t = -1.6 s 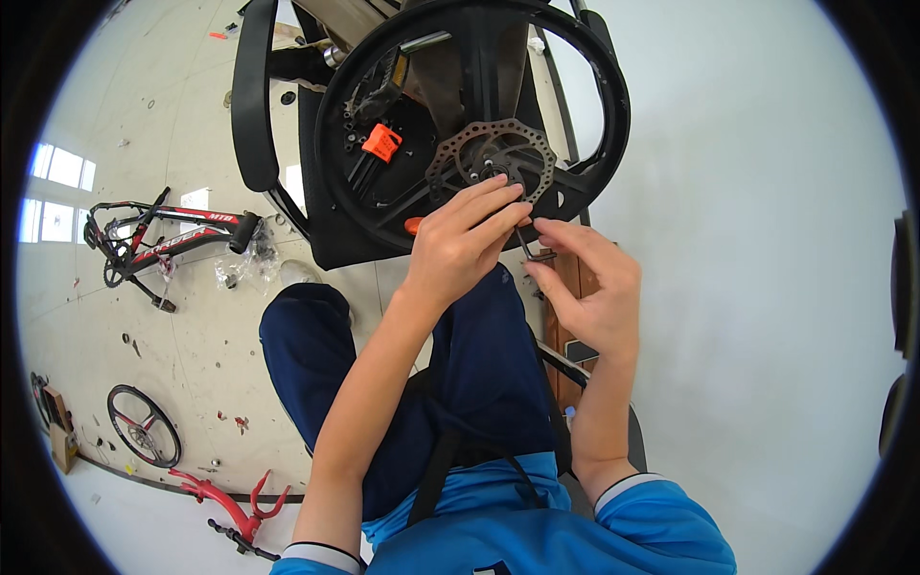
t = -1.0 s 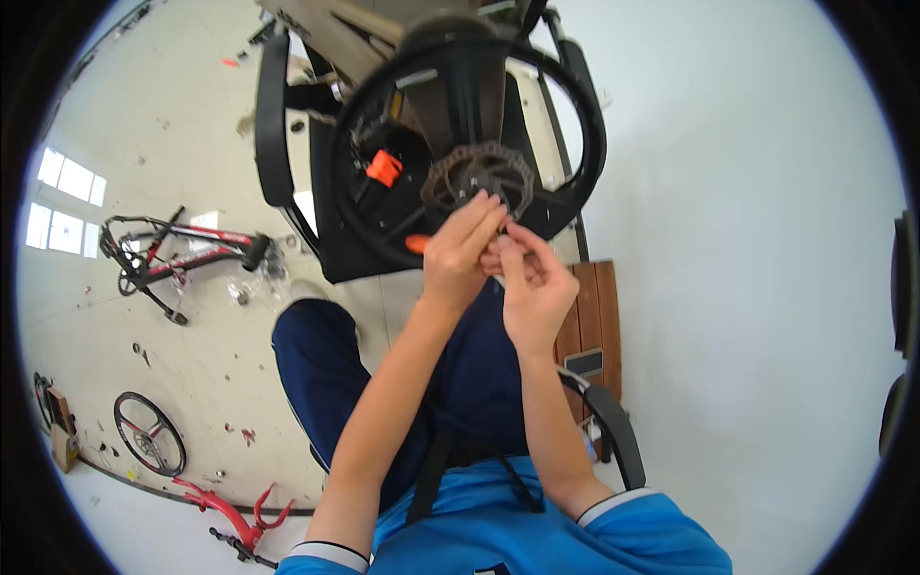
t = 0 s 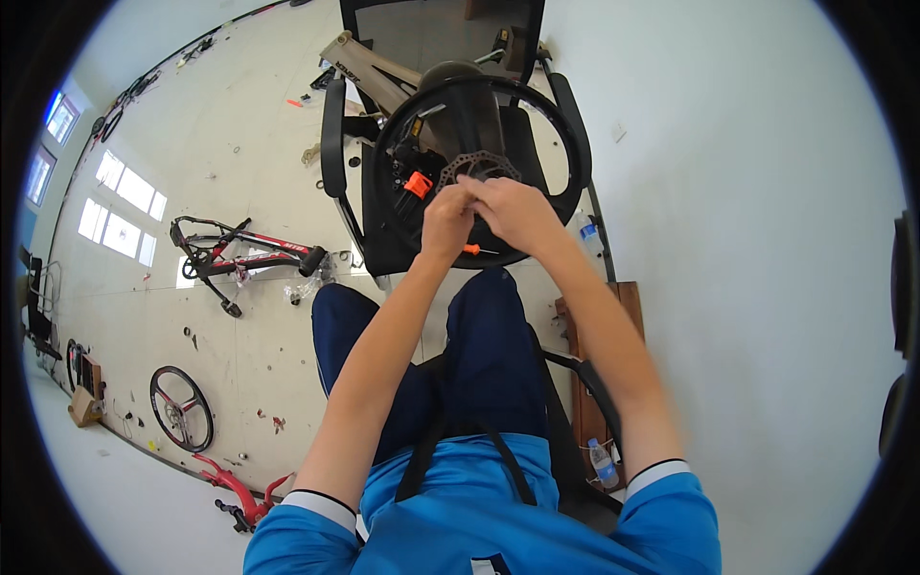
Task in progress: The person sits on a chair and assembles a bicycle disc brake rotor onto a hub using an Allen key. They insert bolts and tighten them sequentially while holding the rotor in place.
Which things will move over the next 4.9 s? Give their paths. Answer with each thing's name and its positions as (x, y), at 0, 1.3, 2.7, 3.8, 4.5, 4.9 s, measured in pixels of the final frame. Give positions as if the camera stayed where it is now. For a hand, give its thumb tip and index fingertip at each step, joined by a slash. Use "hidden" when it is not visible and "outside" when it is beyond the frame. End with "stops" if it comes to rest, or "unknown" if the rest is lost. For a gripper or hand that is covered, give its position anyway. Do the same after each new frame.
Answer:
black L-shaped Allen key: hidden (463, 206) hidden (546, 224) (510, 266) (502, 266)
left hand: (473, 203)/(479, 190) (468, 206)/(473, 186) (468, 196)/(475, 184) (478, 190)/(471, 186) (414, 221)/(413, 221) (440, 200)/(444, 197)
right hand: (477, 209)/(469, 183) (470, 203)/(472, 189) (480, 204)/(475, 186) (527, 217)/(520, 206) (503, 274)/(492, 275) (498, 274)/(489, 276)

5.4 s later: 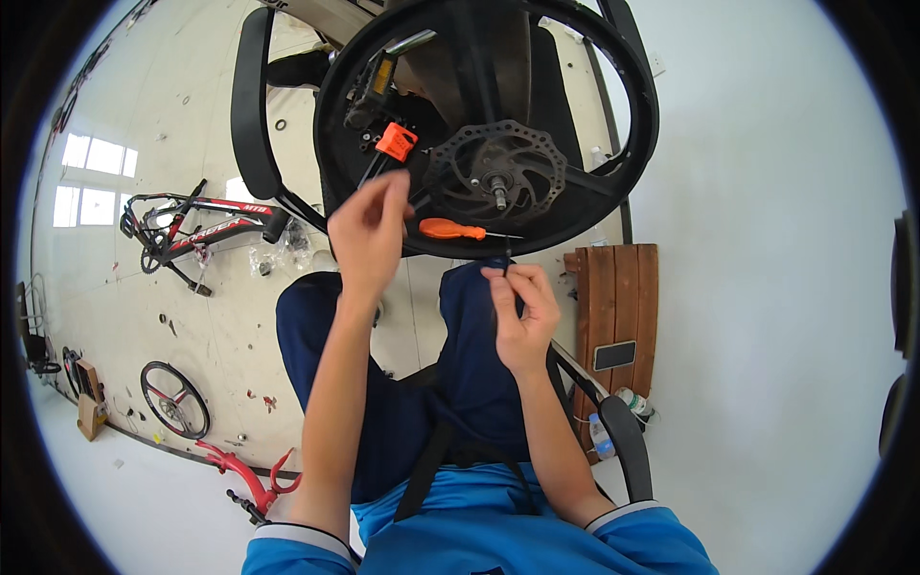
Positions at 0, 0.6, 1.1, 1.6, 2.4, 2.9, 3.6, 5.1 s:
black L-shaped Allen key: (509, 256) (516, 276) (496, 234) (501, 230) (500, 222) (479, 238) (491, 234) (488, 252)
left hand: (405, 186)/(410, 180) (477, 188)/(492, 200) (479, 180)/(489, 193) (483, 174)/(487, 185) (483, 175)/(488, 178) (472, 175)/(483, 188) (481, 182)/(482, 193) (472, 168)/(478, 178)
right hand: (494, 280)/(493, 274) (492, 243)/(502, 233) (484, 237)/(497, 231) (490, 237)/(498, 221) (522, 231)/(513, 212) (484, 211)/(461, 213) (493, 204)/(481, 206) (490, 222)/(475, 228)

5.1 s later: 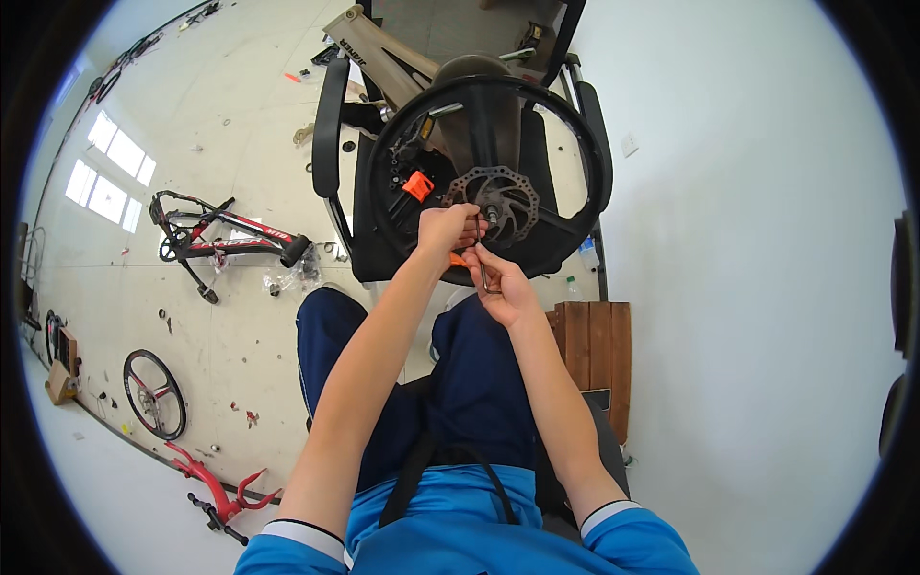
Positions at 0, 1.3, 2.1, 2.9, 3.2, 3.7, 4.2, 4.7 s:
black L-shaped Allen key: (482, 267) (480, 294) (489, 301) hidden hidden hidden hidden (505, 273)
left hand: (475, 206)/(478, 216) (479, 207)/(477, 226) (417, 226)/(422, 233) (441, 207)/(441, 201) (442, 208)/(447, 202) (431, 211)/(440, 206) (434, 214)/(441, 211) (429, 216)/(433, 213)
right hand: (485, 245)/(474, 248) (480, 303)/(474, 308) (491, 298)/(479, 299) (494, 233)/(492, 231) (497, 228)/(494, 225) (496, 229)/(497, 226) (502, 235)/(502, 234) (518, 249)/(510, 248)

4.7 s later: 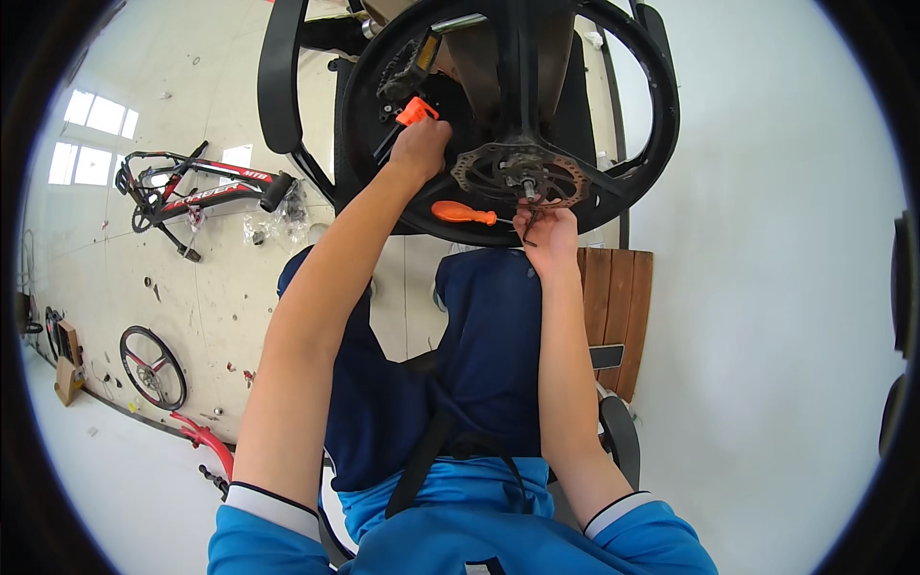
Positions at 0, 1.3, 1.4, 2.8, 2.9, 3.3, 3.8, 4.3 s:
black L-shaped Allen key: (528, 227) (378, 282) (351, 267) (350, 273) (350, 272) (352, 271) hidden hidden
left hand: (433, 150)/(439, 147) (341, 219)/(361, 238) (320, 205)/(338, 225) (329, 201)/(345, 219) (329, 200)/(347, 219) (330, 201)/(347, 221) (342, 210)/(355, 226) (461, 143)/(454, 136)
right hand: (546, 199)/(536, 197) (427, 260)/(421, 278) (410, 231)/(414, 252) (460, 128)/(476, 116) (461, 128)/(474, 117) (454, 118)/(470, 115) (439, 247)/(438, 239) (556, 170)/(557, 178)

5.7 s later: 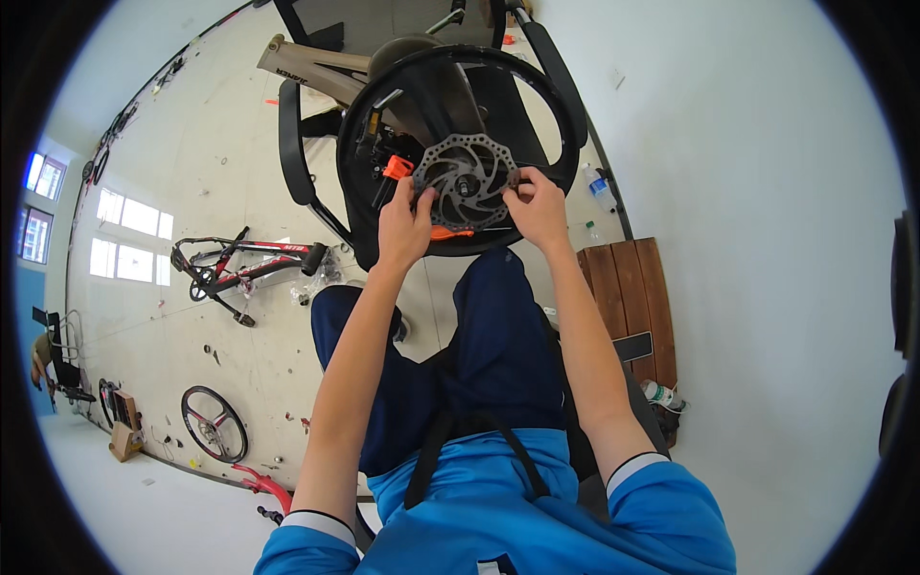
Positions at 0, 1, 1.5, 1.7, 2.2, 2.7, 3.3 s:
left hand: (431, 190)/(422, 186) (427, 174)/(416, 172) (428, 181)/(417, 185) (429, 180)/(419, 184) (429, 180)/(419, 184) (431, 249)/(444, 250) (414, 182)/(415, 180)
right hand: (507, 189)/(511, 178) (494, 190)/(499, 184) (497, 185)/(499, 174) (497, 187)/(499, 176) (498, 188)/(500, 178) (453, 289)/(450, 283) (445, 302)/(442, 281)

